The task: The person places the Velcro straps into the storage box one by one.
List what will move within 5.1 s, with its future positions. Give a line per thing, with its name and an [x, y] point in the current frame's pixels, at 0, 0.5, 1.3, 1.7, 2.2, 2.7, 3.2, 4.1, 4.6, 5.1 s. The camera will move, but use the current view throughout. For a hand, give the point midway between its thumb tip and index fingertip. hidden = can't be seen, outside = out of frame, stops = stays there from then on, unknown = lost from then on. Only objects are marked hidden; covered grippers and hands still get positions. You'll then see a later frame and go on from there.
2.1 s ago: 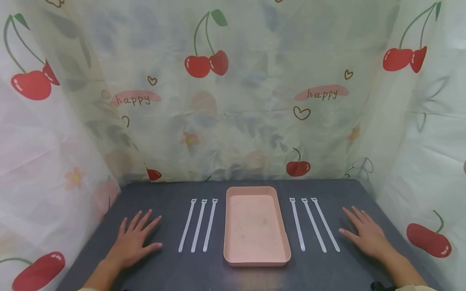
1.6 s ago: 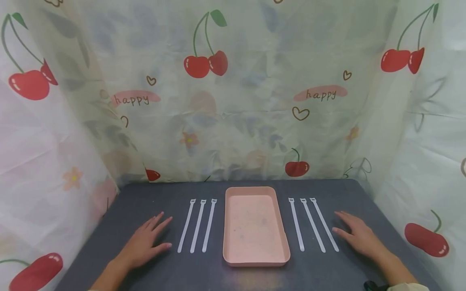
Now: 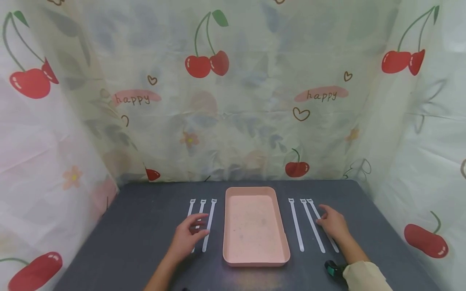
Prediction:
white Velcro strap: [323, 225] [322, 226] [324, 227] [328, 226] [328, 228] [320, 217] [306, 210] [277, 219] [262, 222] [254, 222]
left hand: [209, 220] [223, 220] [227, 225] stops
right hand: [316, 211] [318, 212] [316, 214] [317, 214] [318, 209] [312, 198] [298, 191] [269, 197] [255, 201] [250, 204]

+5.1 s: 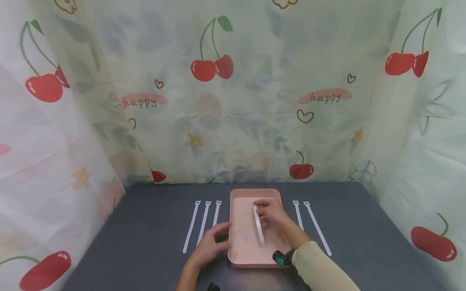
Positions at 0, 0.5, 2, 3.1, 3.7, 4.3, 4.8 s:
white Velcro strap: [258, 224] [254, 222] [254, 224] [245, 227] [239, 226] [235, 225] [235, 225]
right hand: [254, 205] [252, 208] [252, 211] [244, 213] [239, 213] stops

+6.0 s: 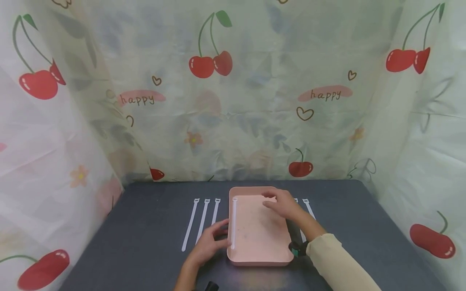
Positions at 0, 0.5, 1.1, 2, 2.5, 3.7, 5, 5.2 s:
white Velcro strap: [314, 218] [314, 218] [314, 218] [317, 228] [316, 228] [316, 228] [280, 212] [275, 214]
right hand: [262, 196] [281, 199] [300, 206] [311, 210] [309, 209] [308, 207] [272, 193] [267, 195]

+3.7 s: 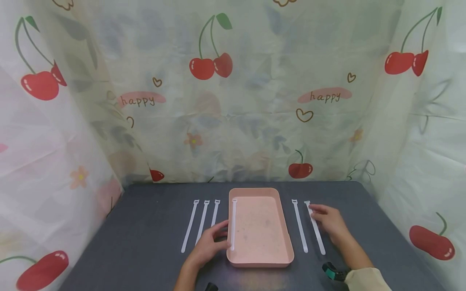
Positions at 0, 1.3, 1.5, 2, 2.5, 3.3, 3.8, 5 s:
white Velcro strap: [316, 228] [279, 212] [274, 214] [265, 218] [260, 220] [259, 223] [253, 229] [248, 228]
right hand: [308, 208] [271, 194] [267, 195] [260, 200] [255, 205] [253, 209] [252, 209] [245, 214]

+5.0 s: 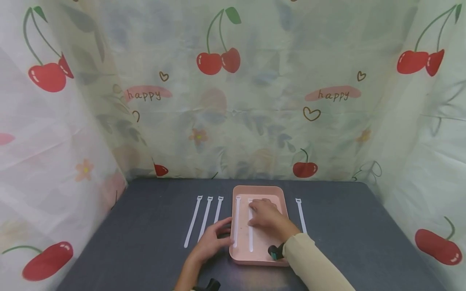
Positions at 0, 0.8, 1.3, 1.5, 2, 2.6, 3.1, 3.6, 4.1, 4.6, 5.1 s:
white Velcro strap: [304, 225] [304, 225] [304, 225] [304, 225] [304, 225] [304, 225] [304, 225] [304, 225] [304, 225] [313, 229] [313, 227]
right hand: [248, 212] [243, 209] [242, 209] [242, 210] [243, 206] [251, 197] [267, 192] [284, 196] [297, 211] [300, 212] [301, 213]

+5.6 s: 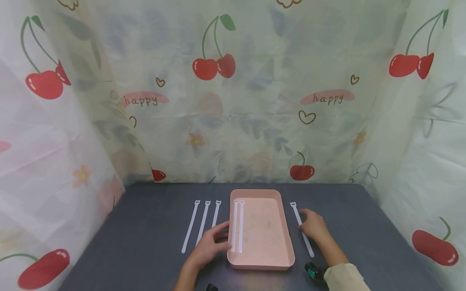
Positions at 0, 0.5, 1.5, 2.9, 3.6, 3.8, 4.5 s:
white Velcro strap: [302, 230] [301, 232] [300, 228] [271, 218] [261, 219] [260, 219] [258, 224]
right hand: [300, 217] [294, 218] [291, 209] [264, 199] [258, 202] [257, 204] [256, 211]

